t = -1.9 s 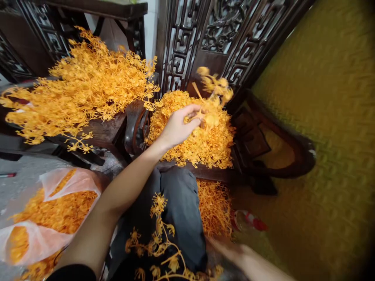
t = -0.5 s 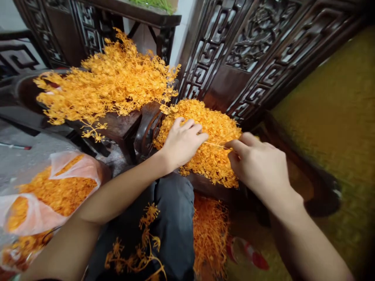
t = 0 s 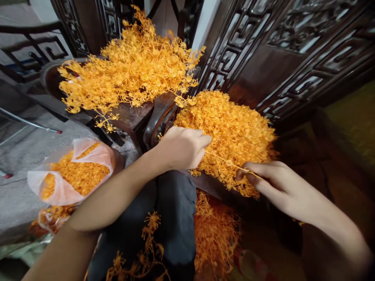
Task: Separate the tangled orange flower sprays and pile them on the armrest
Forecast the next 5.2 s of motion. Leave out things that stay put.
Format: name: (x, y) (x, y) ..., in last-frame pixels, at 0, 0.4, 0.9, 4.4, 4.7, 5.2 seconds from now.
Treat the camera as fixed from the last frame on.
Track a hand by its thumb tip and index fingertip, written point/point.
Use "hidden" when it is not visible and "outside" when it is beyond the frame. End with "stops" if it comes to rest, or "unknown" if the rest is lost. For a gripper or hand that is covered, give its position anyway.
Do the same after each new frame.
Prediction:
orange plastic flower spray: (226, 162) (237, 179) (235, 154) (235, 185) (230, 157) (223, 128)
left hand: (201, 147)/(201, 149) (227, 163)/(209, 165) (233, 156)/(221, 153) (223, 183)/(218, 179) (222, 161)/(214, 170) (215, 133)/(210, 146)
right hand: (241, 174)/(254, 188) (234, 188)/(238, 189) (251, 147)/(227, 148) (227, 189)/(220, 171) (226, 164)/(234, 129) (240, 109)/(232, 115)

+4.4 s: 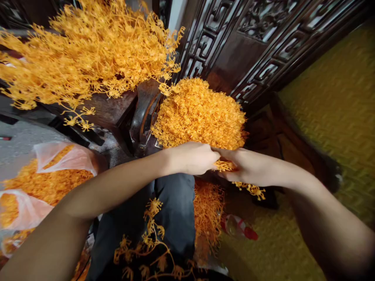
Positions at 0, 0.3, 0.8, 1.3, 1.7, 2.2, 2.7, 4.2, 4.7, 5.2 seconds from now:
orange plastic flower spray: (225, 165) (219, 141) (211, 114) (201, 108) (197, 103) (201, 103) (195, 101) (196, 128) (196, 117) (202, 119)
left hand: (215, 166)/(210, 163) (213, 145)/(206, 156) (205, 119)/(201, 133) (186, 117)/(185, 129) (189, 110)/(187, 122) (196, 113)/(192, 125) (196, 112)/(192, 126) (192, 131)/(188, 137) (186, 127)/(181, 131) (190, 132)/(189, 133)
right hand: (219, 171)/(210, 156) (216, 148)/(223, 113) (226, 94)/(217, 101) (229, 88)/(226, 91) (211, 96)/(212, 83) (215, 84)/(208, 93) unknown

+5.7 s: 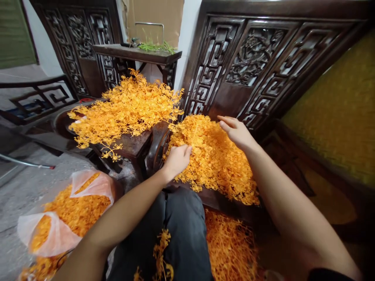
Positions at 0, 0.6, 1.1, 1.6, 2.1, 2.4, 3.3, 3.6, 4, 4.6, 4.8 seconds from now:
left hand: (190, 147)/(190, 156) (197, 147)/(195, 156) (191, 148)/(190, 158) (196, 146)/(191, 156) (194, 149)/(189, 159) (189, 144)/(186, 154) (189, 141)/(188, 147) (191, 142)/(188, 149) (187, 140)/(185, 147) (197, 146)/(191, 154) (194, 149)/(191, 156)
right hand: (220, 119)/(217, 120) (198, 136)/(209, 145) (213, 126)/(214, 123) (214, 122)/(216, 115) (223, 118)/(223, 118) (213, 137)/(209, 134) (195, 138)/(196, 126) (203, 127)/(205, 130) (206, 128)/(208, 126) (205, 128)/(202, 121) (193, 149)/(191, 141)

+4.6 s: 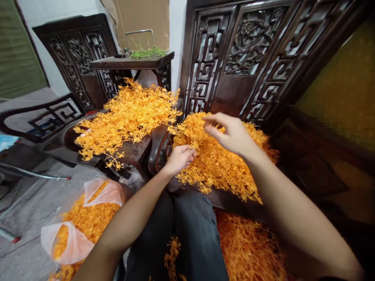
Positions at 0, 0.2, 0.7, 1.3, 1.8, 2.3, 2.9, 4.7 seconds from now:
orange plastic flower spray: (193, 140) (191, 141) (188, 137) (189, 134) (193, 135) (190, 136) (189, 131) hidden
orange plastic flower spray: (172, 261) (172, 261) (172, 261) (172, 261) (172, 261) (172, 261) (172, 261) (191, 278)
left hand: (198, 147)/(193, 156) (196, 150)/(193, 158) (193, 145)/(191, 156) (189, 147)/(190, 157) (193, 148)/(192, 159) (188, 139)/(188, 148) (181, 140)/(177, 149) (191, 230)/(190, 227)
right hand: (203, 128)/(199, 120) (192, 151)/(191, 142) (189, 133)/(194, 137) (200, 126)/(203, 121) (206, 132)/(205, 131) (202, 144)/(200, 143) (213, 135)/(215, 133) unknown

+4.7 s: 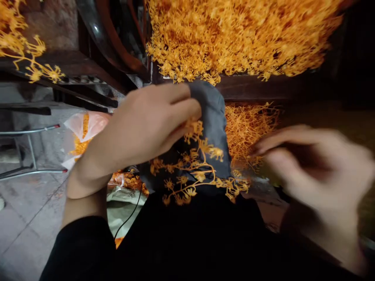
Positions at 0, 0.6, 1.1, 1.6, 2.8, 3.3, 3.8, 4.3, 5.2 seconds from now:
orange plastic flower spray: (196, 168) (219, 166) (221, 154) (254, 107) (279, 153) hidden hidden (365, 45) outside

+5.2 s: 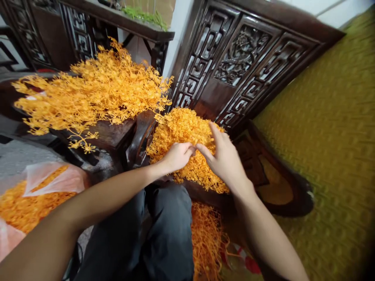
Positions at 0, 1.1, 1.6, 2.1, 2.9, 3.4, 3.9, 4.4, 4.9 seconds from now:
orange plastic flower spray: (200, 142) (180, 130) (184, 134) (187, 138) (195, 133) (197, 134) (196, 133) (196, 135) (188, 126)
left hand: (195, 146)/(194, 155) (184, 143)/(182, 148) (184, 157)/(184, 159) (189, 149)/(184, 152) (192, 138)/(186, 148) (199, 136)/(187, 145) (194, 139)/(184, 148) (191, 141)/(181, 151) (187, 135)/(182, 143)
right hand: (200, 145)/(208, 126) (181, 133)/(182, 123) unknown

